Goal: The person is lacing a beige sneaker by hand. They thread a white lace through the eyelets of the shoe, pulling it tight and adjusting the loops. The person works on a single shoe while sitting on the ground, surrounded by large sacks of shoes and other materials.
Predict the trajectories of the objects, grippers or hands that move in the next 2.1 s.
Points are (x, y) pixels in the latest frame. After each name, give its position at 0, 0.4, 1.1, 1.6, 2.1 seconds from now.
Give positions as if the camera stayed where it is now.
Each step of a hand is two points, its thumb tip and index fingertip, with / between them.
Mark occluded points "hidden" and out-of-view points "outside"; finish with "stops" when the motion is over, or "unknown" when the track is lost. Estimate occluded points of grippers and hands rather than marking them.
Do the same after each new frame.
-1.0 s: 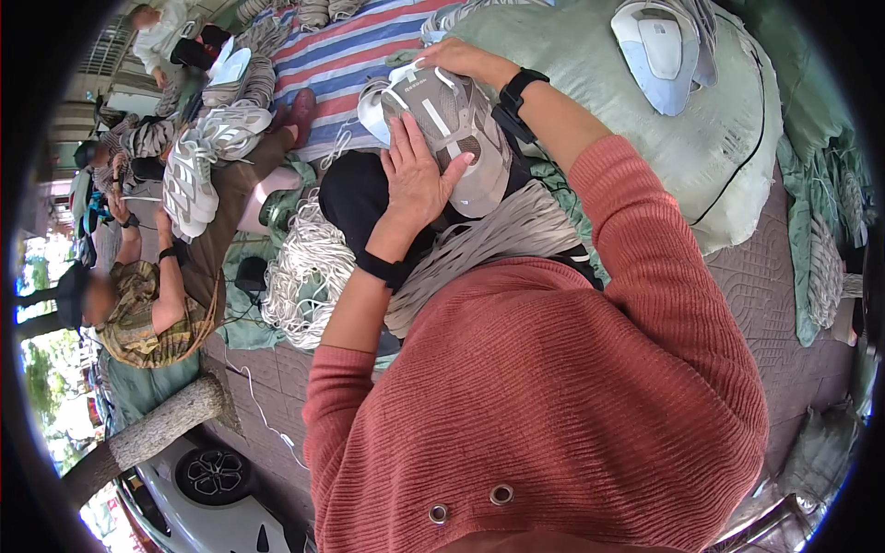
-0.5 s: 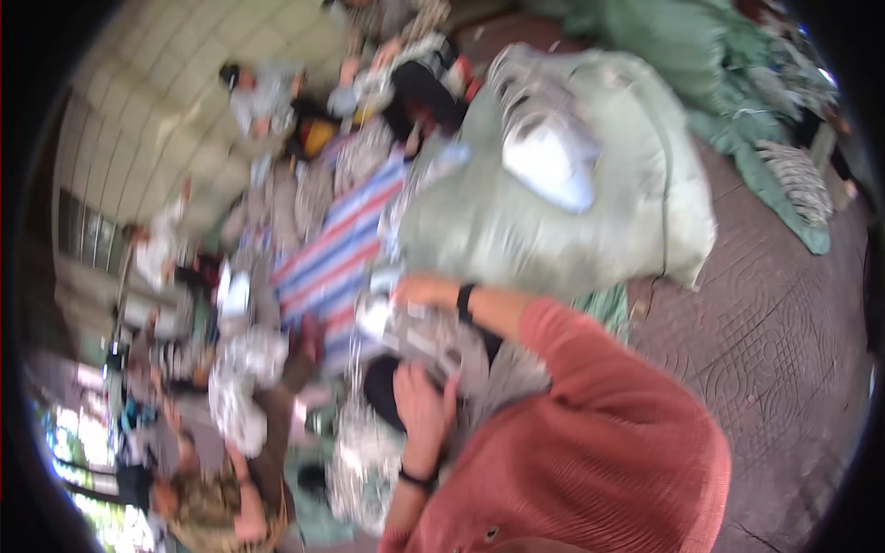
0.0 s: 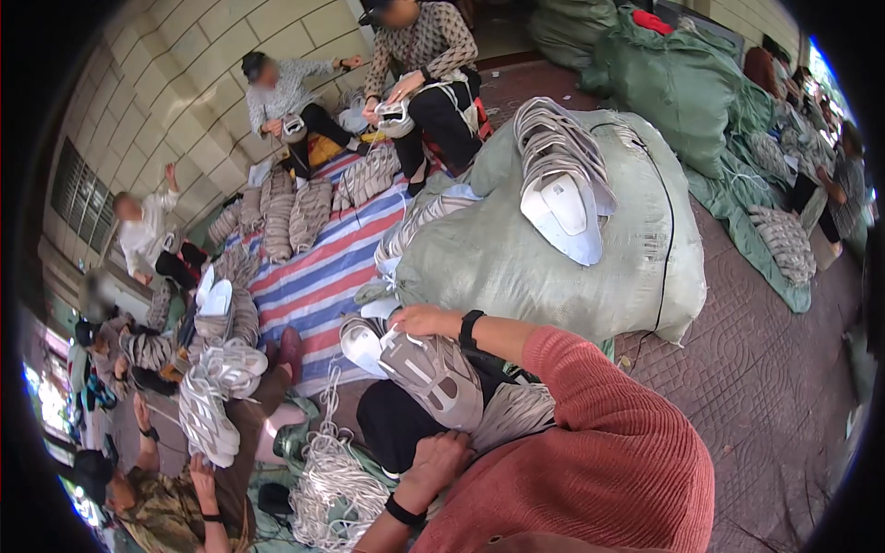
beige sneaker upper: (433, 375) (428, 377) (407, 390) (407, 390) (434, 377)
flat beige shoelace: hidden hidden (386, 361) (404, 355) (431, 355)
left hand: (471, 451)/(465, 447) (464, 448)/(446, 449) (313, 451)/(321, 460) (399, 355)/(401, 365) (428, 359)/(385, 343)
right hand: (396, 329)/(392, 328) (392, 337)/(393, 338) (521, 186)/(548, 198) (397, 331)/(391, 336) (430, 347)/(437, 354)

